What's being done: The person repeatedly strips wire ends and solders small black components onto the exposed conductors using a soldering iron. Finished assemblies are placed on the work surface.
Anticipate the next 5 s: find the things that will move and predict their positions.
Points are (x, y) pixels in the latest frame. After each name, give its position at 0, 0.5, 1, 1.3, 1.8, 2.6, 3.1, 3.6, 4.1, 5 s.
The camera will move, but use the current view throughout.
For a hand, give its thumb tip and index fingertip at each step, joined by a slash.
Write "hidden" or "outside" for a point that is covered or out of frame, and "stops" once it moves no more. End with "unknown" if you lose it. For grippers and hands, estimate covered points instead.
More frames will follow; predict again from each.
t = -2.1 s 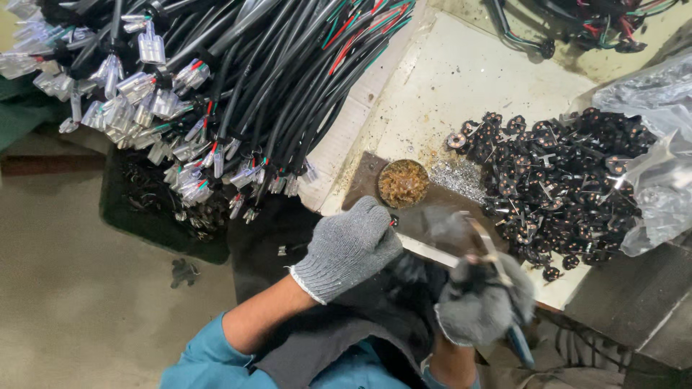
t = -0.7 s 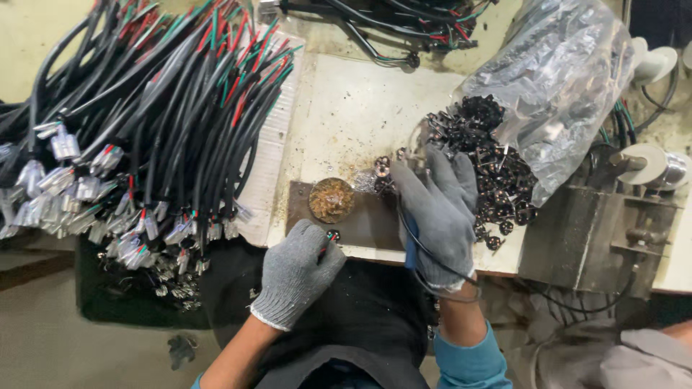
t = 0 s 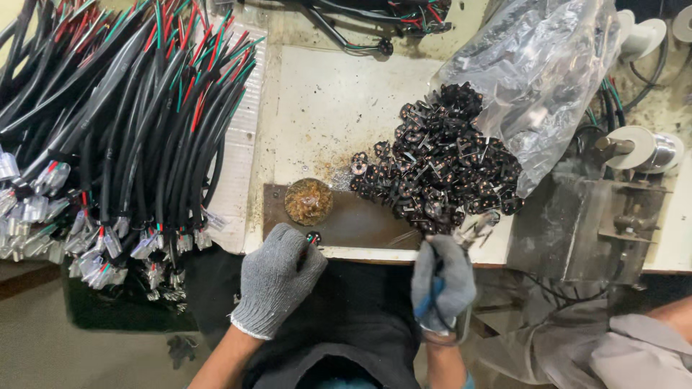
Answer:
blue-handled soldering iron: (443, 270) (446, 272) (384, 271) (378, 268) (362, 273) (347, 256) (351, 247) (366, 254) (383, 242) (384, 279)
black cable with red and green wires: (308, 243) (311, 243) (296, 242) (297, 243) (296, 245) (290, 248) outside hidden hidden hidden
black cable with red and green wires: hidden hidden hidden hidden hidden hidden hidden hidden (223, 235) (328, 296)
small round black component: (314, 238) (316, 238) (300, 236) (301, 237) (303, 236) (304, 236) outside hidden hidden hidden
small round black component: hidden (425, 225) (362, 234) (350, 229) (350, 241) hidden hidden (341, 209) stops
left hand: (315, 247)/(303, 251) (321, 250)/(305, 252) (302, 249)/(287, 254) (305, 248)/(287, 251) (305, 246)/(288, 252) (297, 253)/(280, 246) outside (159, 155)/(128, 159) (234, 264)/(241, 244) (312, 309)/(318, 299)
right hand: (433, 244)/(450, 235) (428, 240)/(462, 231) (375, 255)/(377, 248) (351, 252)/(371, 236) (351, 242)/(357, 229) (343, 249)/(332, 232) (338, 235)/(338, 223) (354, 240)/(351, 225) (371, 233)/(367, 226) (351, 283)/(374, 253)

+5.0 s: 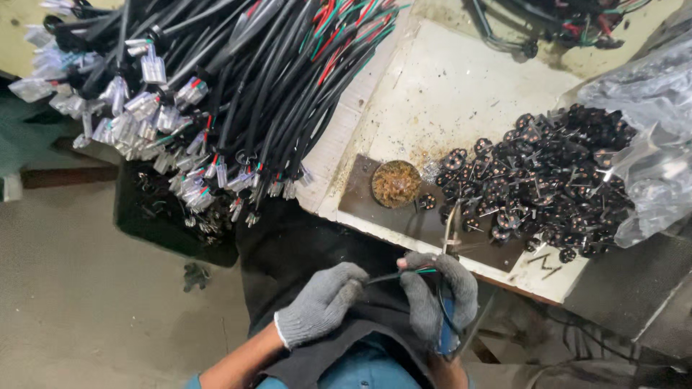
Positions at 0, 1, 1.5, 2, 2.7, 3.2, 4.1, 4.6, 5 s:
blue-handled soldering iron: (447, 281) (451, 275) (451, 271) (455, 264) (461, 288) (432, 297) (446, 288) (450, 286) (431, 298)
black cable with red and green wires: (381, 279) (382, 268) (395, 260) (373, 211) (387, 235) stops
left hand: (359, 285)/(367, 278) (387, 283)/(379, 286) (389, 270)/(387, 265) (374, 219)/(366, 217) (389, 242)/(382, 237) (393, 246)/(384, 242) (396, 250)/(381, 245) stops
right hand: (410, 274)/(444, 253) (407, 270)/(446, 241) (405, 263)/(445, 233) (429, 232)/(447, 223) (446, 273)/(447, 252) (417, 292)/(428, 275) (440, 281)/(439, 263) (436, 278)/(440, 262) (422, 284)/(428, 270)

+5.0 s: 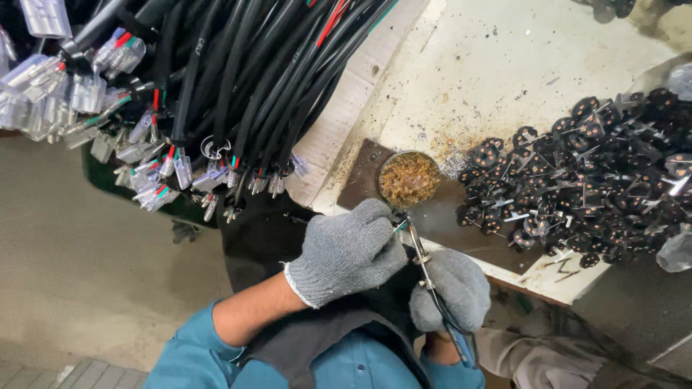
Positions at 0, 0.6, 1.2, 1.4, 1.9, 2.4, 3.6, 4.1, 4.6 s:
blue-handled soldering iron: (435, 294) (452, 282) (496, 265) (543, 302) (479, 264) (480, 286) (478, 291) (465, 264) (465, 254)
black cable with red and green wires: (396, 228) (395, 224) (397, 215) (397, 215) (379, 217) (395, 226) (399, 257) (407, 253) (368, 227)
small round black component: (400, 219) (400, 219) (404, 214) (404, 213) (384, 213) (406, 222) (410, 249) (412, 256) (393, 231)
left hand: (403, 246)/(388, 241) (403, 241)/(383, 236) (402, 230)/(382, 229) (404, 229)/(383, 228) (380, 231)/(364, 231) (402, 233)/(387, 233) (390, 283)/(393, 268) (399, 278)/(398, 263) (382, 228)/(372, 220)
right hand: (427, 279)/(434, 262) (437, 273)/(437, 257) (475, 265)/(483, 256) (530, 275)/(538, 249) (466, 262)/(479, 236) (434, 263)/(451, 246) (422, 267)/(465, 258) (414, 257)/(460, 244) (431, 227)/(463, 226)

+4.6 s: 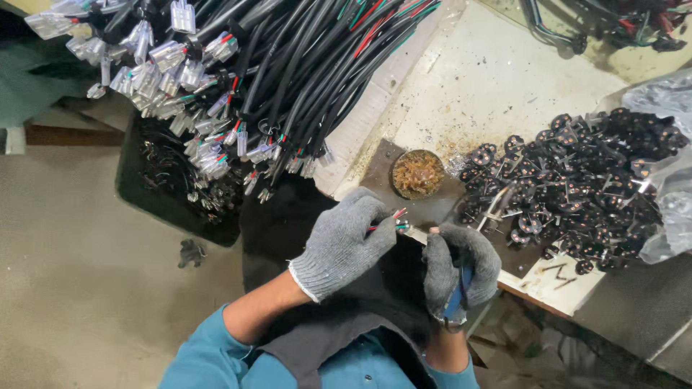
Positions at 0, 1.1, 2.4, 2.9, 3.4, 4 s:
blue-handled soldering iron: (467, 259) (421, 258) (455, 288) (446, 284) (446, 285) (461, 288)
black cable with red and green wires: (381, 225) (403, 219) (397, 226) stops
left hand: (393, 226)/(384, 219) (397, 222)/(398, 218) (412, 231)/(389, 227) (412, 234)/(390, 227) (408, 235)/(392, 225) (413, 230)/(391, 224)
right hand: (436, 235)/(465, 232) (405, 235)/(411, 224) (437, 275)/(436, 262) (431, 271)/(434, 257) (441, 266)/(437, 251) (439, 273)/(442, 256)

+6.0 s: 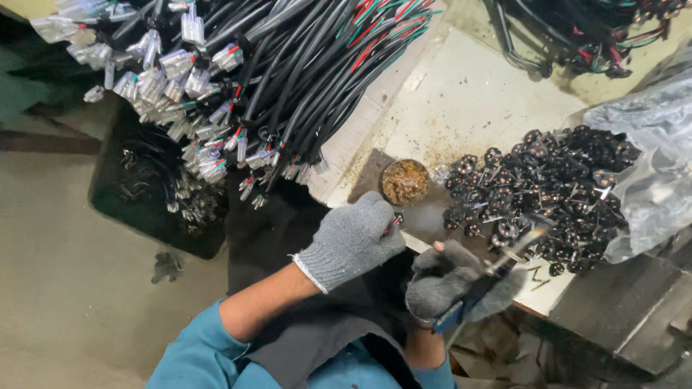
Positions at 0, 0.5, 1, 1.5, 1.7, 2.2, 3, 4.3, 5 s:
blue-handled soldering iron: (487, 279) (446, 272) (443, 242) (440, 252) (415, 265) (414, 261) (413, 254) (446, 281) (529, 278)
black cable with red and green wires: (389, 227) (382, 228) (367, 222) (368, 226) (366, 225) (361, 216) hidden hidden hidden
small round black component: (397, 218) (391, 220) (379, 212) (379, 215) (377, 215) (378, 210) hidden hidden hidden
small round black component: hidden (433, 232) (428, 227) (423, 222) (414, 228) (424, 221) (421, 213) stops
left hand: (400, 234)/(385, 224) (392, 234)/(376, 224) (380, 225)/(362, 221) (378, 229)/(362, 223) (379, 228)/(362, 222) (367, 222)/(361, 204) (677, 3)/outside (370, 278)/(378, 263) (392, 271)/(388, 265)
right hand: (483, 271)/(486, 251) (433, 240)/(451, 245) (418, 226)/(430, 223) (424, 234)/(433, 227) (401, 251)/(411, 229) (413, 246)/(420, 227) (413, 229)/(423, 219) (422, 263)/(426, 253) (477, 279)/(507, 283)

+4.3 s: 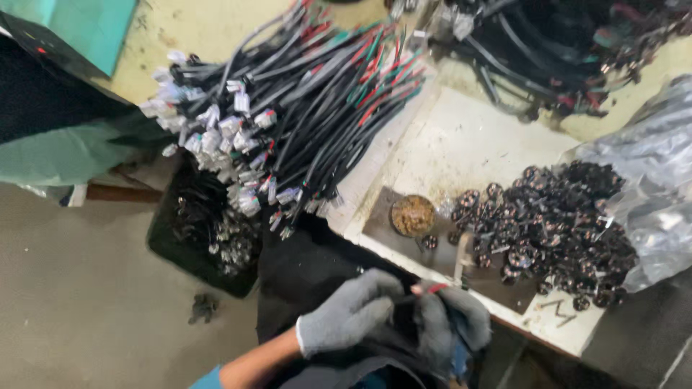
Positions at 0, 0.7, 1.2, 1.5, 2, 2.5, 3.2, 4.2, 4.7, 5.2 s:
blue-handled soldering iron: (460, 313) (541, 309) (457, 309) (461, 313) (454, 309) (467, 300) (448, 292) (458, 324) stops
black cable with red and green wires: (404, 299) (399, 294) (396, 309) (406, 305) (407, 297) (384, 259) (382, 259) (407, 265) stops
small round black component: (429, 242) (429, 242) (429, 242) (429, 242) (429, 242) (429, 242) (415, 255) stops
left hand: (387, 311)/(395, 297) (406, 302)/(403, 298) (386, 294)/(387, 309) (406, 304)/(404, 298) (405, 302)/(401, 301) (397, 260)/(391, 257) (394, 260)/(389, 256) (411, 275)/(401, 267) stops
right hand: (434, 295)/(439, 286) (489, 310)/(520, 315) (421, 302)/(451, 283) (424, 298)/(434, 293) (418, 298)/(446, 290) (441, 279)/(450, 276) (426, 276)/(432, 265) (454, 315)/(455, 302) stops

